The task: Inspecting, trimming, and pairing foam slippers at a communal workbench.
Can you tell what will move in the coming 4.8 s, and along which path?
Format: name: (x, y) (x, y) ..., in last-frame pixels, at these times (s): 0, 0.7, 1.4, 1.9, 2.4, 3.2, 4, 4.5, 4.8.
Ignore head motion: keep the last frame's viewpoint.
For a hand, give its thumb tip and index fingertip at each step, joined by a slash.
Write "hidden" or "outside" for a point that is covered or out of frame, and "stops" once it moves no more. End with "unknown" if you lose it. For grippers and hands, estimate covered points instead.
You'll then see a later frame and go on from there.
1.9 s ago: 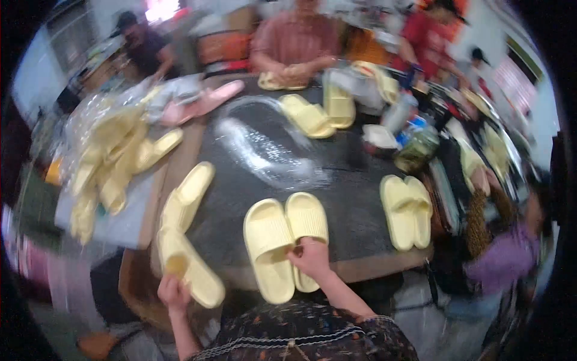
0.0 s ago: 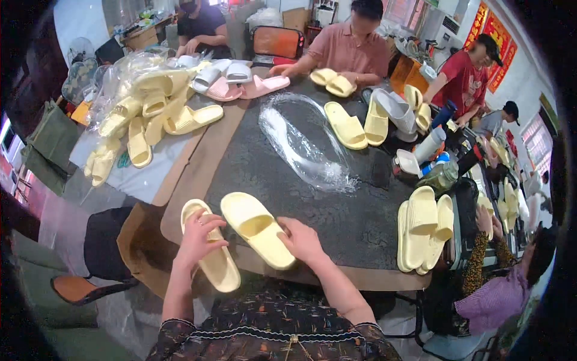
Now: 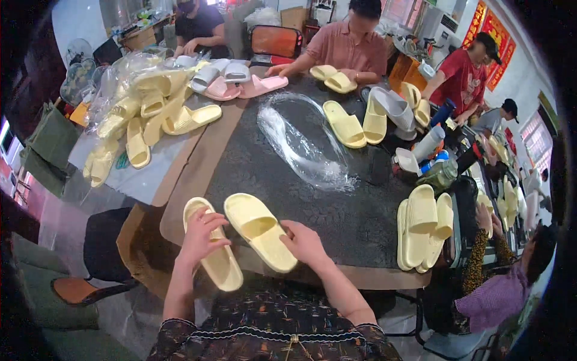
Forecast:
yellow foam slipper: (212, 244) (282, 238) stops
yellow foam slipper: (260, 232) (318, 243) (313, 245) stops
left hand: (229, 243)/(228, 223) (296, 233)/(301, 221) (310, 198)/(311, 188) (310, 193)/(310, 192) (311, 192)/(309, 191) (311, 192)/(309, 191) (314, 193)/(312, 193) (312, 195)/(310, 194) (307, 185)/(307, 187)
right hand: (285, 236)/(287, 222) (331, 261)/(338, 252) (312, 202)/(316, 200) (317, 198)/(319, 196) (320, 197)/(322, 197) (321, 197)/(323, 196) (322, 197)/(325, 196) (320, 198)/(322, 197) (328, 196)/(331, 195)

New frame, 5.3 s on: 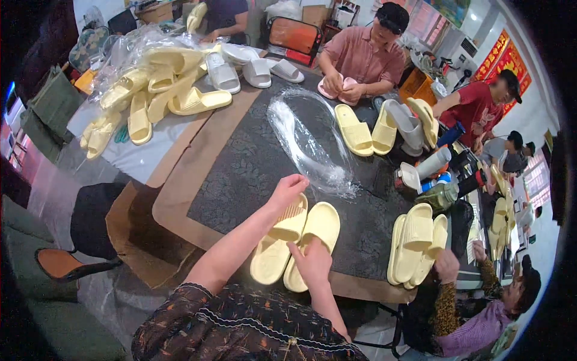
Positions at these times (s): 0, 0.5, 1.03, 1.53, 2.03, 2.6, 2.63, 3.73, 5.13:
yellow foam slipper: (279, 240) (278, 235) (281, 237) (280, 235) (294, 237) (403, 249) (406, 248) (398, 233) (398, 233)
yellow foam slipper: (312, 245) (313, 241) (314, 242) (314, 241) (327, 245) (430, 260) (431, 260) (424, 255) (424, 255)
yellow foam slipper: (200, 101) (200, 101) (201, 104) (221, 149) (251, 238) (301, 243) (301, 244) (305, 241) (305, 238)
yellow foam slipper: hidden hidden hidden hidden (233, 190) (243, 211) (244, 210) (237, 223) (252, 211)
left hand: (307, 181)/(308, 184) (295, 159)/(291, 154) (209, 120)/(207, 109) (212, 167)/(211, 159) (227, 250)/(232, 247) (271, 251)/(282, 244) (270, 247)/(279, 240) (230, 213)/(233, 198) (265, 249)/(272, 242)
right hand: (292, 243)/(309, 247) (294, 238)/(307, 242) (296, 240)/(308, 244) (295, 238)/(307, 242) (314, 244)/(321, 249) (416, 257)/(418, 261) (422, 256)/(423, 261) (313, 245)/(326, 229) (299, 253)/(311, 238)

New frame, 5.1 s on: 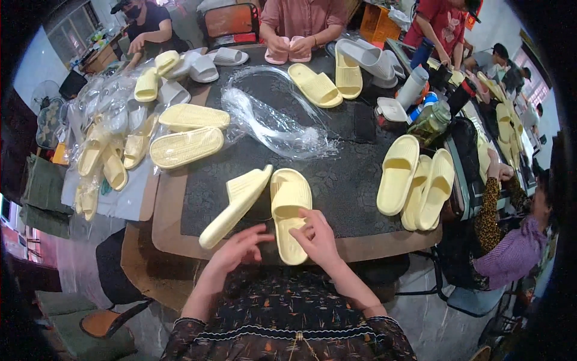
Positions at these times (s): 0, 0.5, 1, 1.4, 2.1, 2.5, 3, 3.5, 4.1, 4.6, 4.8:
yellow foam slipper: (291, 215) (291, 214) (299, 217) (309, 213) (312, 219) (314, 230) stops
yellow foam slipper: (237, 205) (233, 192) (245, 189) (247, 196) (268, 225) stops
left hand: (258, 239)/(266, 229) (237, 219)/(212, 183) (262, 225)/(228, 186) (236, 213)/(230, 192) (280, 194)/(280, 174) (297, 186)/(294, 185) (288, 177)/(288, 172) (281, 163)/(282, 163) (287, 165)/(286, 163) stops
right hand: (295, 231)/(301, 212) (304, 216)/(314, 196) (314, 218)/(321, 201) (325, 216)/(333, 199) (326, 221)/(335, 205) (330, 213)/(354, 178) (262, 184)/(257, 176) (291, 173)/(293, 171) (297, 169)/(299, 167) stops

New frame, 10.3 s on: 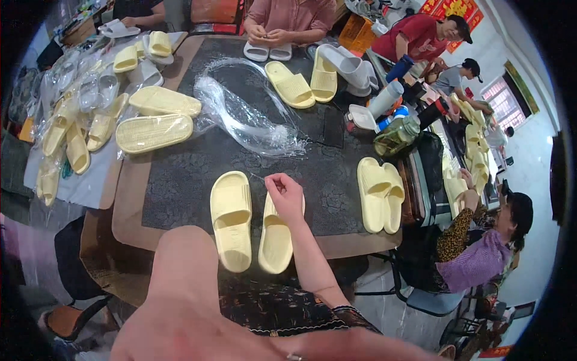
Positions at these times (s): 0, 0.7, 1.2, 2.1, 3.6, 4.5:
left hand: (209, 333)/(235, 334) (306, 355)/(297, 329) outside/(371, 358) (225, 174)/(225, 152) (204, 195)/(199, 165) (253, 188)/(251, 177)
right hand: (268, 181)/(268, 180) (268, 181)/(268, 180) (268, 181)/(268, 181) (269, 183)/(269, 182) (271, 181)/(271, 180) (268, 169)/(268, 169)

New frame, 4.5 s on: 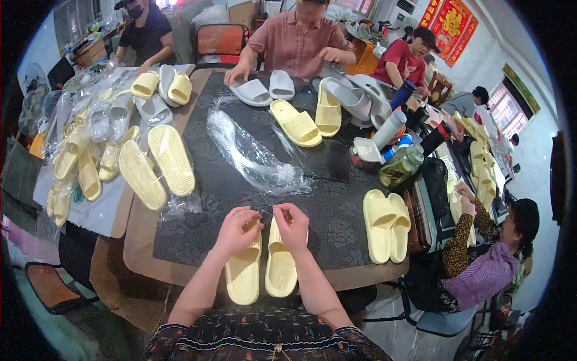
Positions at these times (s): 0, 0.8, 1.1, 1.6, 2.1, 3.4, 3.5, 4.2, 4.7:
left hand: (261, 227)/(260, 216) (257, 226)/(257, 217) (256, 227)/(256, 218) (258, 223)/(255, 212) (242, 215)/(251, 212) (227, 195)/(229, 200) (228, 201)/(229, 205) (232, 216)/(232, 218) (209, 208)/(206, 197)
right hand: (276, 210)/(276, 208) (274, 212)/(273, 211) (274, 212)/(273, 211) (297, 206)/(296, 197) (358, 133)/(346, 135) (317, 210)/(315, 219) (318, 209)/(316, 218) (325, 198)/(325, 203) (187, 202)/(183, 191)

